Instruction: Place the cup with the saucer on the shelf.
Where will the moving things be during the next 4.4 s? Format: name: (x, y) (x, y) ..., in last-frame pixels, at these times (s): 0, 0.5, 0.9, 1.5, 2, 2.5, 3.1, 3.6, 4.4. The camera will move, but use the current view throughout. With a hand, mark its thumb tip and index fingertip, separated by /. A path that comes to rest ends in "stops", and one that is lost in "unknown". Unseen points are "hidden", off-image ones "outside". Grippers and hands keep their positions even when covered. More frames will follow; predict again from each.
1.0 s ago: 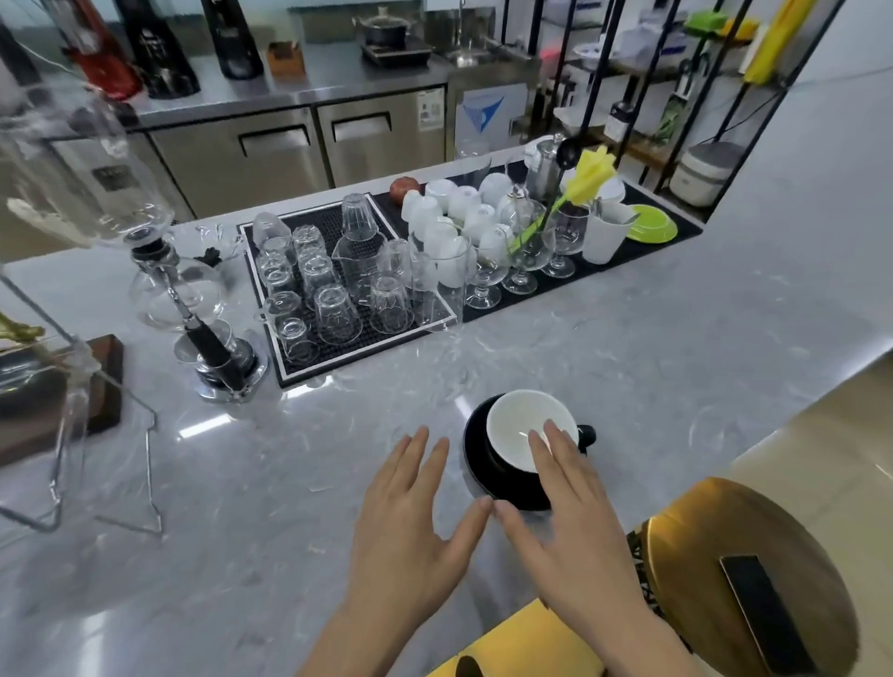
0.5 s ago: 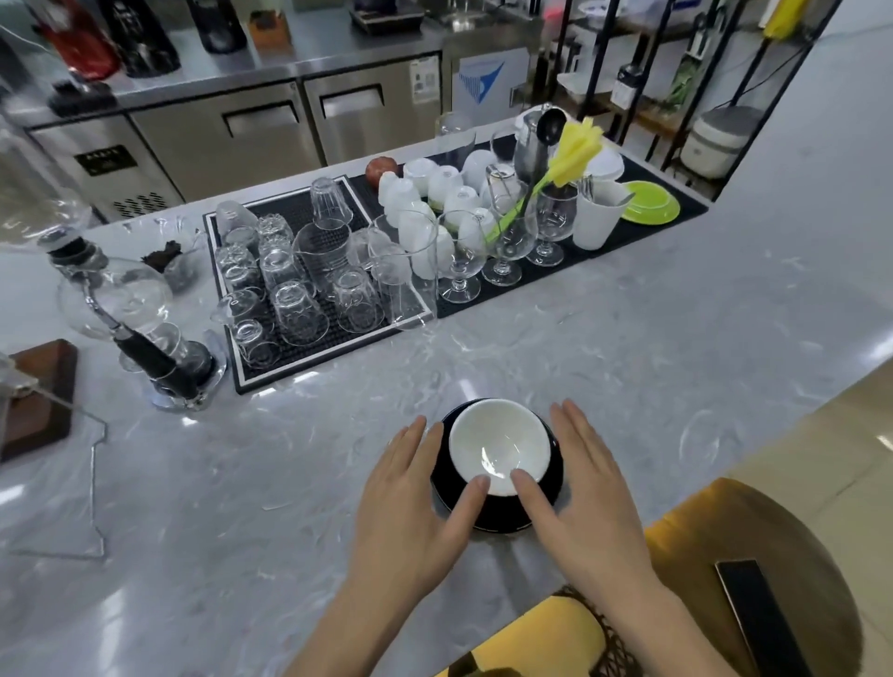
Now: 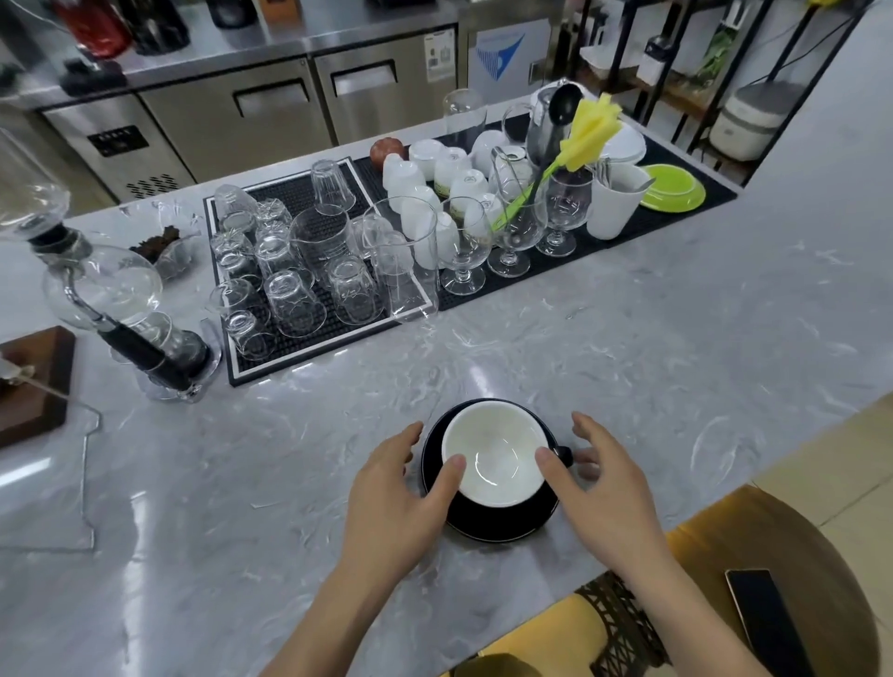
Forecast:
black cup with white interior on black saucer: (493, 465) (494, 465) (494, 464) (493, 466) (443, 467) (302, 507) (95, 669) outside hidden
left hand: (459, 457)/(421, 417) (458, 459)/(443, 466) (458, 460)/(436, 470) (457, 460)/(437, 472) (397, 470)/(387, 485) (237, 534)/(238, 546) outside outside unknown
right hand: (540, 453)/(571, 408) (536, 455)/(538, 457) (533, 455)/(540, 458) (532, 454)/(537, 458) (481, 449)/(493, 456) (320, 490)/(355, 481) (110, 631)/(148, 614) outside unknown

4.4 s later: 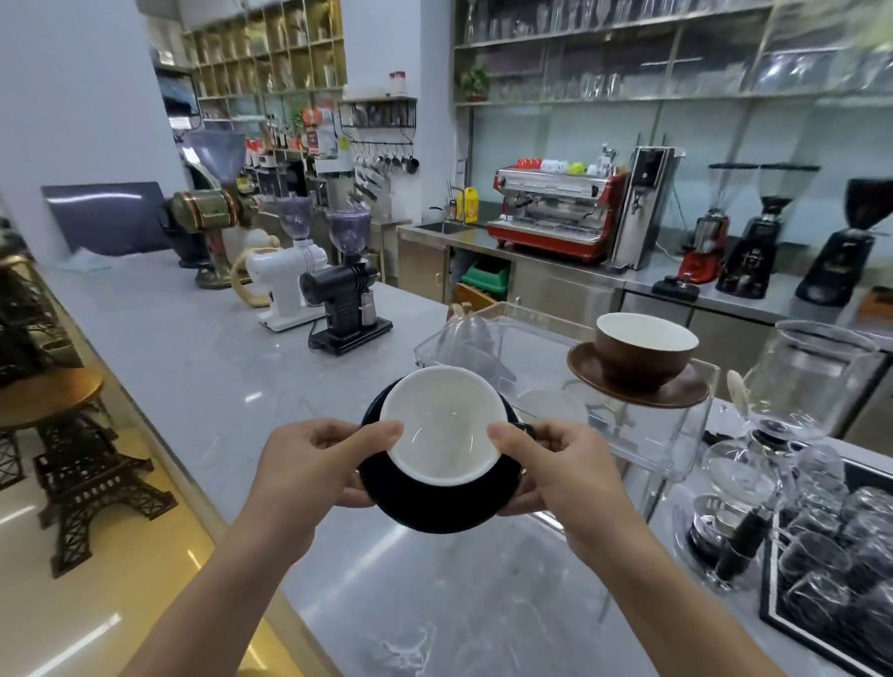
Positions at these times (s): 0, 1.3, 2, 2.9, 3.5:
black cup with white interior on black saucer: (442, 444) (504, 316) (509, 324) (512, 326) (516, 329)
left hand: (395, 432)/(384, 441) (490, 275)/(476, 298) (501, 288)/(488, 307) (506, 290)/(485, 312) (504, 285)/(502, 293)
right hand: (489, 431)/(497, 443) (526, 309)/(538, 341) (531, 330)/(529, 337) (533, 336)/(533, 348) (539, 342)/(533, 352)

